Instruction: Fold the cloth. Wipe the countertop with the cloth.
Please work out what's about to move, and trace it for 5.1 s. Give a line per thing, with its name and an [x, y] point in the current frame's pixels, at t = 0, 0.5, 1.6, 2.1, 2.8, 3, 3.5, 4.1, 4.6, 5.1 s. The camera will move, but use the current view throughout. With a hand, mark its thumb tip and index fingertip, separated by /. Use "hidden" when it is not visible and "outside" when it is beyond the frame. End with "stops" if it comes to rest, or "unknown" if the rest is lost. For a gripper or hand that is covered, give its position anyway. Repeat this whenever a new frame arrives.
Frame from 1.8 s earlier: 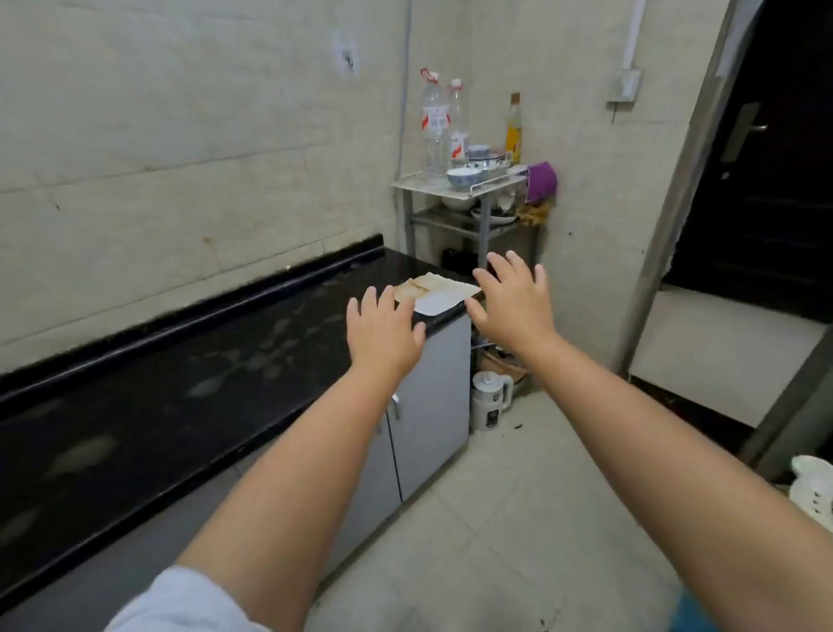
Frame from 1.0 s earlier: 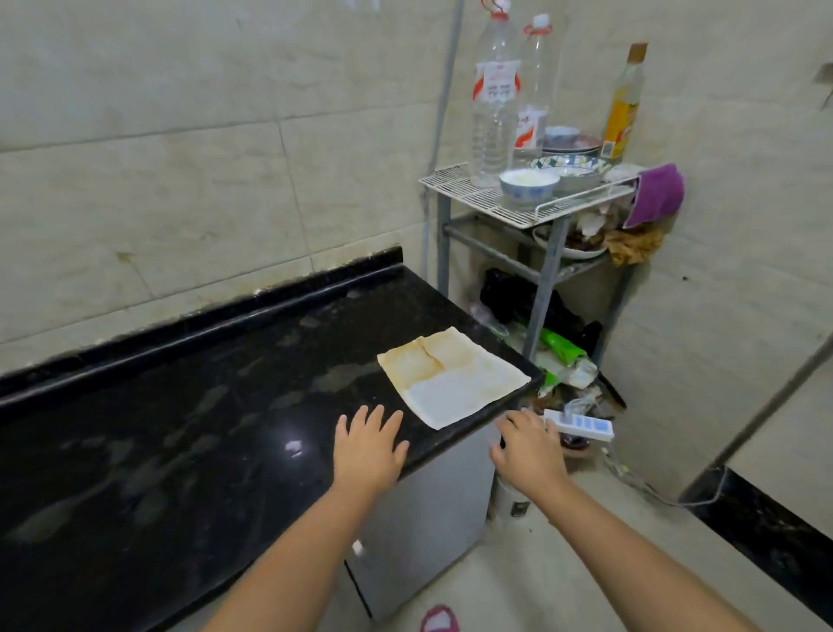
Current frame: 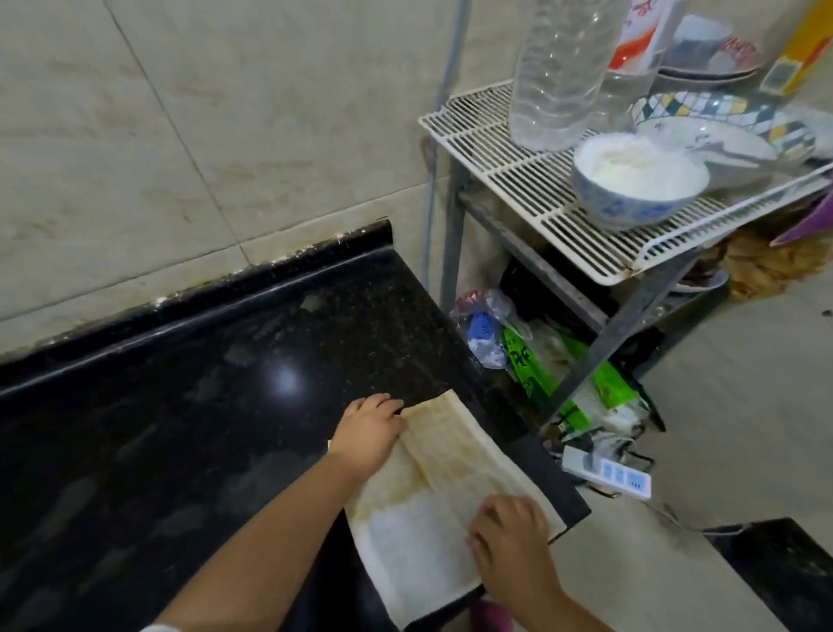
white cloth with yellow-brown stain: [436, 498] [424, 476] [430, 460] [431, 460] [435, 434] [466, 490] [433, 469] [440, 441] [479, 407] [476, 441]
left hand: [393, 442]/[406, 429] [385, 410]/[378, 418] [406, 474]/[383, 455] [435, 528]/[412, 504] [388, 456]/[389, 452] [405, 472]/[406, 470] [366, 498]/[360, 518] [349, 512]/[345, 527] [346, 510]/[344, 515] [333, 528]/[318, 517]
right hand: [464, 545]/[471, 545] [461, 494]/[471, 503] [450, 427]/[438, 400] [456, 418]/[428, 400] [473, 403]/[463, 406] [486, 428]/[476, 428] [415, 468]/[410, 459] [412, 449]/[424, 413] [453, 409]/[467, 377] [448, 451]/[440, 424]

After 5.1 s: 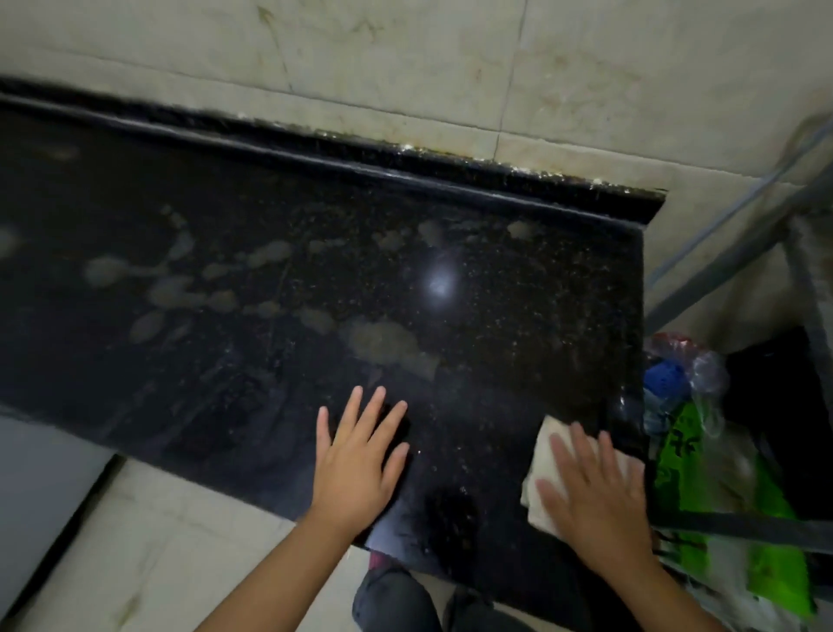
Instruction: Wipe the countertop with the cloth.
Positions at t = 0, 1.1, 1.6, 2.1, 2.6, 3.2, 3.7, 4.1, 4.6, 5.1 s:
white cloth with yellow-brown stain: [573, 480] [350, 474] [410, 360] [511, 352] [603, 469] [557, 432] [488, 322] [602, 276] [548, 310] [448, 248]
left hand: [400, 427]/[395, 407] [253, 464]/[231, 439] [326, 454]/[309, 413] [322, 448]/[307, 412] [378, 422]/[366, 384] [452, 375]/[438, 344] [441, 381]/[430, 365] [442, 378]/[431, 359] [441, 381]/[428, 361] [439, 382]/[422, 364]
right hand: [538, 462]/[548, 431] [325, 496]/[328, 458] [380, 358]/[389, 319] [484, 357]/[494, 331] [571, 451]/[569, 435] [533, 428]/[528, 413] [465, 317]/[463, 289] [581, 267]/[594, 247] [526, 313]/[520, 281] [425, 250]/[426, 225]

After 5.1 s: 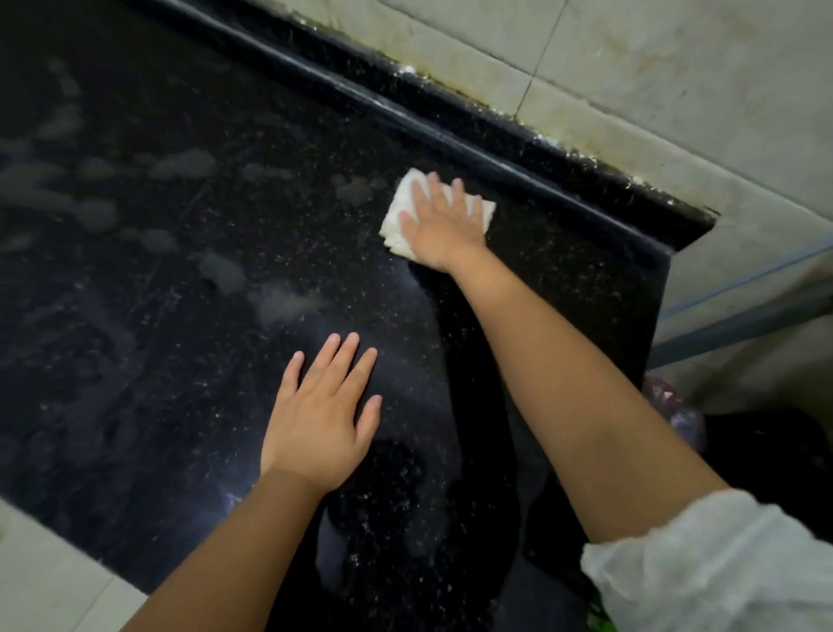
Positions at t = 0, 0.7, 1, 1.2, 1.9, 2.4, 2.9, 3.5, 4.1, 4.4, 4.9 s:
white cloth with yellow-brown stain: [435, 218] [474, 292] [564, 411] [621, 305] [583, 362] [482, 404] [509, 396] [503, 563] [221, 515] [252, 439] [233, 504]
left hand: [370, 394]/[359, 361] [379, 394]/[369, 338] [384, 395]/[369, 341] [381, 396]/[368, 345] [385, 396]/[372, 339] [382, 400]/[372, 337] [378, 386]/[374, 336] [230, 494]/[261, 436] outside outside outside
right hand: [403, 212]/[414, 180] [444, 281]/[464, 246] [538, 399]/[547, 347] [606, 292]/[627, 269] [559, 347]/[582, 313] [450, 395]/[457, 374] [469, 382]/[500, 336] [464, 523]/[519, 494] [171, 512]/[227, 500] [198, 410]/[261, 406] [181, 469]/[247, 455]

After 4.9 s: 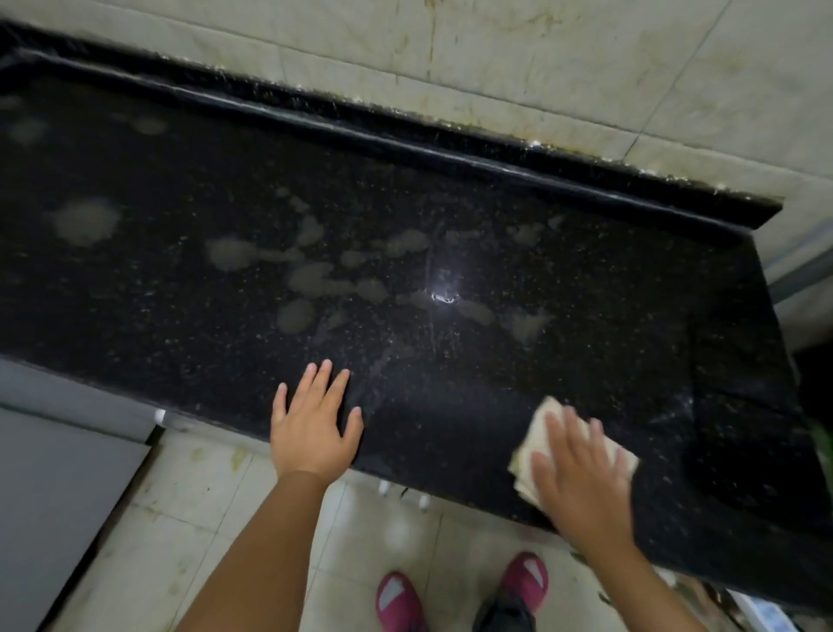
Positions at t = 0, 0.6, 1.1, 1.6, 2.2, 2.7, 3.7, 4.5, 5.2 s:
white cloth with yellow-brown stain: [570, 459] [435, 446] [543, 365] [654, 417] [571, 393] [484, 305] [614, 405] [496, 288] [546, 202]
left hand: [356, 405]/[341, 364] [353, 402]/[338, 367] [355, 401]/[342, 364] [394, 390]/[387, 358] [437, 370]/[407, 349] [434, 369]/[406, 348] [428, 364]/[407, 339] [470, 334]/[435, 315] [455, 342]/[431, 329]
right hand: [535, 441]/[541, 433] [409, 440]/[414, 427] [514, 359]/[536, 327] [622, 396]/[633, 370] [549, 383]/[542, 378] [458, 300]/[462, 268] [599, 412]/[575, 385] [477, 296]/[463, 278] [523, 191]/[542, 179]

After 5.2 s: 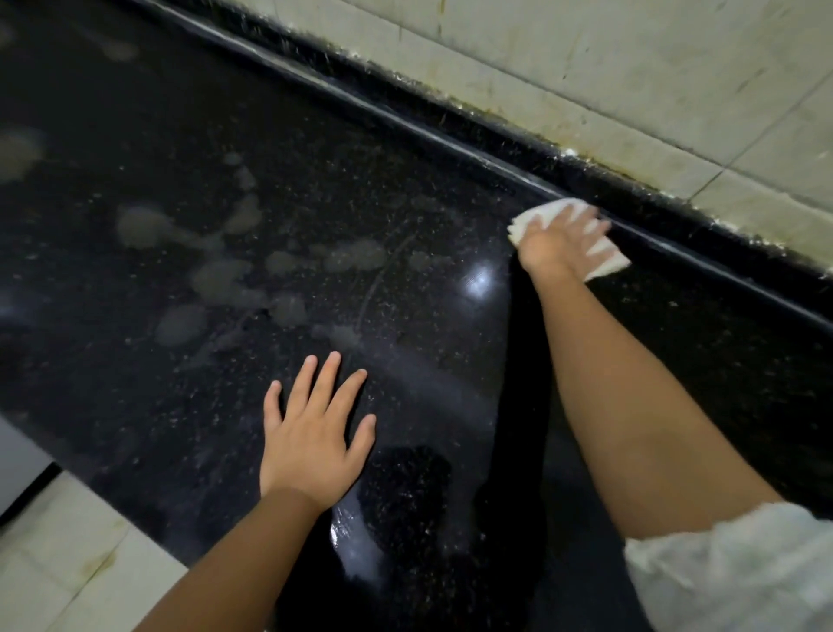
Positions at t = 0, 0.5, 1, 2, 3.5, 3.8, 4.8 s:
white cloth with yellow-brown stain: [568, 240] [551, 379] [464, 328] [494, 536] [417, 427] [266, 325] [201, 407]
left hand: [366, 414]/[353, 381] [367, 412]/[355, 378] [367, 411]/[355, 379] [250, 427]/[263, 370] [92, 351]/[116, 308] [87, 368]/[120, 334] [91, 367]/[115, 342]
right hand: [537, 219]/[571, 206] [512, 387]/[517, 347] [426, 329]/[436, 294] [445, 504]/[492, 462] [395, 395]/[446, 374] [225, 302]/[276, 277] [153, 393]/[193, 376]

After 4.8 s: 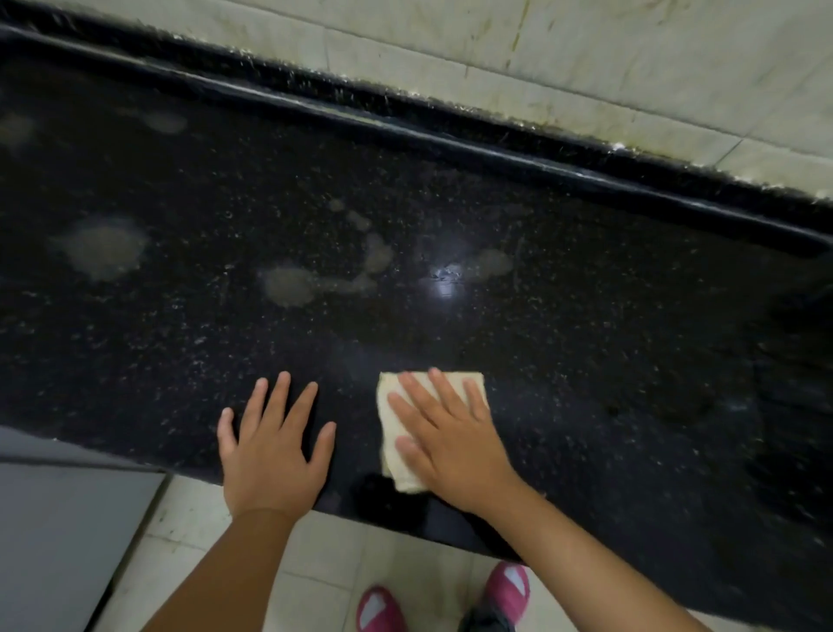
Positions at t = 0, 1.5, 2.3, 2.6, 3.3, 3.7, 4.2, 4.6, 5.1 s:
white cloth with yellow-brown stain: [431, 427] [397, 435] [303, 465] [472, 466] [439, 326] [597, 245] [497, 317] [526, 208] [587, 228]
left hand: [326, 422]/[307, 399] [314, 418]/[305, 386] [238, 431]/[239, 384] [262, 449]/[261, 423] [360, 363]/[345, 354] [375, 346]/[349, 315] [384, 344]/[349, 320] [386, 343]/[349, 315] [374, 346]/[349, 314]
right hand: [399, 426]/[394, 407] [362, 439]/[357, 408] [252, 481]/[260, 408] [442, 459]/[445, 451] [403, 332]/[407, 293] [567, 233]/[585, 213] [471, 330]/[452, 309] [494, 203]/[509, 182] [560, 227]/[569, 203]

